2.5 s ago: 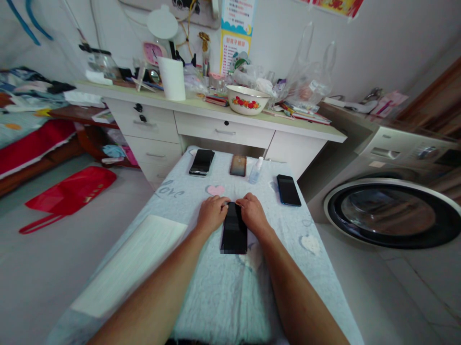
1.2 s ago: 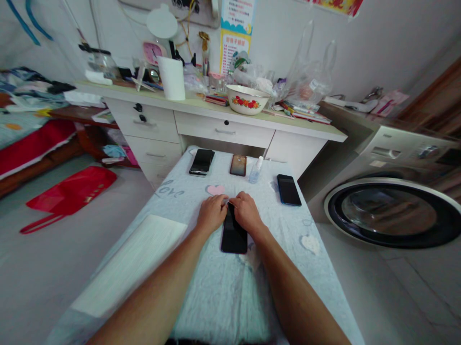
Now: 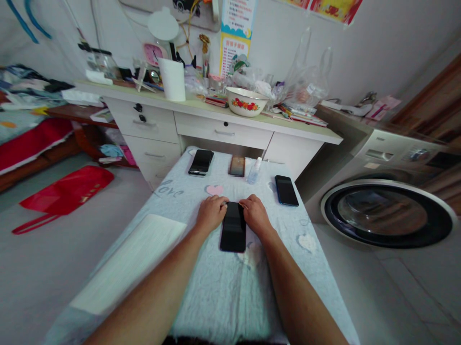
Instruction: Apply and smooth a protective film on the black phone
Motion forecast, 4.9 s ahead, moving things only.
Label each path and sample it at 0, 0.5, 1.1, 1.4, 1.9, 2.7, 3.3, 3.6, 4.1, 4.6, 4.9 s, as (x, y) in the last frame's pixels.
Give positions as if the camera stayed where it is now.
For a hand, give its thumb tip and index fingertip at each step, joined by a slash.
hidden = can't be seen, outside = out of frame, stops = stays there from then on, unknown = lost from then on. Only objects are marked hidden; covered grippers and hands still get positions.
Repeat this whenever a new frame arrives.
right hand: (247, 207)/(239, 204) (243, 204)/(239, 205) (247, 206)/(243, 206) (245, 210)/(240, 209) (243, 210)/(238, 210) (241, 207)/(236, 206) (241, 207)/(237, 207) (238, 212)/(236, 212) stops

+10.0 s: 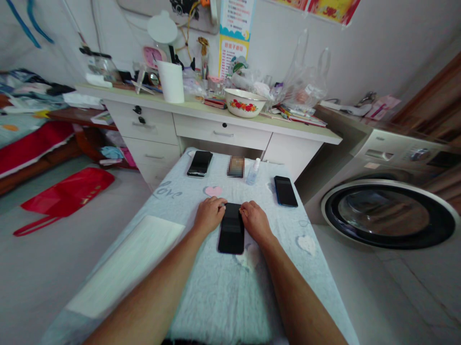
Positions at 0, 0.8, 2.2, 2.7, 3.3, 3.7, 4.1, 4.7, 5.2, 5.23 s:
right hand: (242, 209)/(241, 211) (242, 208)/(239, 209) (241, 207)/(239, 210) (237, 211)/(234, 214) (238, 208)/(235, 209) (236, 205)/(233, 207) (233, 206)/(230, 208) stops

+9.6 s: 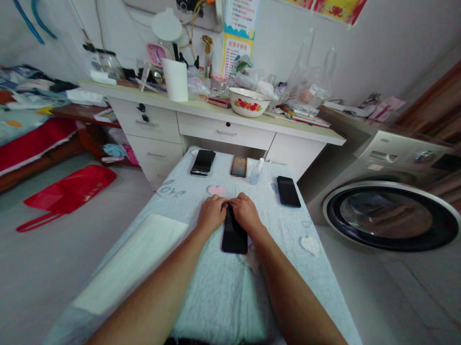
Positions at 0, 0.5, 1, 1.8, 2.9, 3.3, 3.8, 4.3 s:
right hand: (232, 203)/(229, 205) (232, 204)/(228, 205) (232, 207)/(228, 207) (231, 216)/(226, 218) (231, 229)/(228, 234) (228, 238)/(226, 244) (229, 242)/(225, 251) (229, 249)/(224, 259)

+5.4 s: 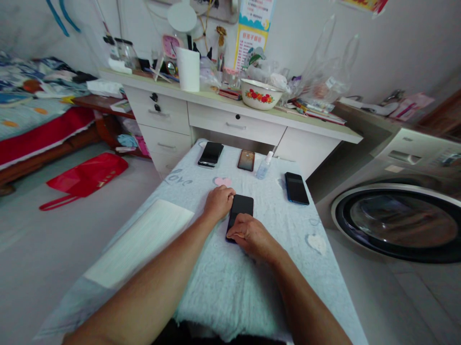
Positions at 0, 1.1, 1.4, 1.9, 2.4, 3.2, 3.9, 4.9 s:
right hand: (231, 236)/(226, 240) (239, 229)/(228, 233) (238, 221)/(230, 223) (241, 217)/(233, 215) (242, 206)/(234, 206) (247, 200)/(242, 200) (245, 199)/(240, 198) (252, 204)/(247, 201)

